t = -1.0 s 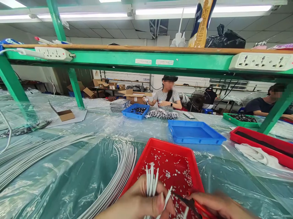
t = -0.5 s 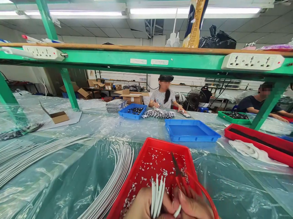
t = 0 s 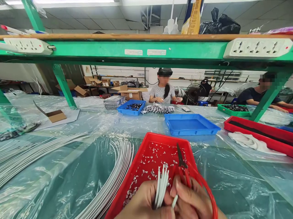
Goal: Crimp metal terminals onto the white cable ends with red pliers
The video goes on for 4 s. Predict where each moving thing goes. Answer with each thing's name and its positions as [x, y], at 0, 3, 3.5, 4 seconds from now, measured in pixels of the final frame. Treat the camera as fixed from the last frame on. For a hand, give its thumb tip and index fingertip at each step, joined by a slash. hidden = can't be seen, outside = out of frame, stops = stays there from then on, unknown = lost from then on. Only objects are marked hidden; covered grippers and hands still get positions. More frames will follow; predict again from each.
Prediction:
red-handled pliers: [184, 170] hidden hidden [192, 177]
small bunch of white cables: [162, 187] hidden [158, 190] [156, 189]

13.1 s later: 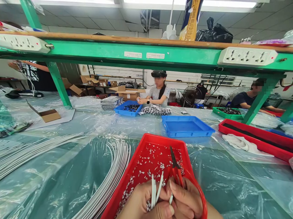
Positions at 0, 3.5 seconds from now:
red-handled pliers: [177, 172] [187, 177]
small bunch of white cables: [155, 192] [155, 185]
left hand: [178, 208]/outside [176, 203]/[158, 198]
right hand: [173, 181]/[173, 202] [166, 183]/[168, 195]

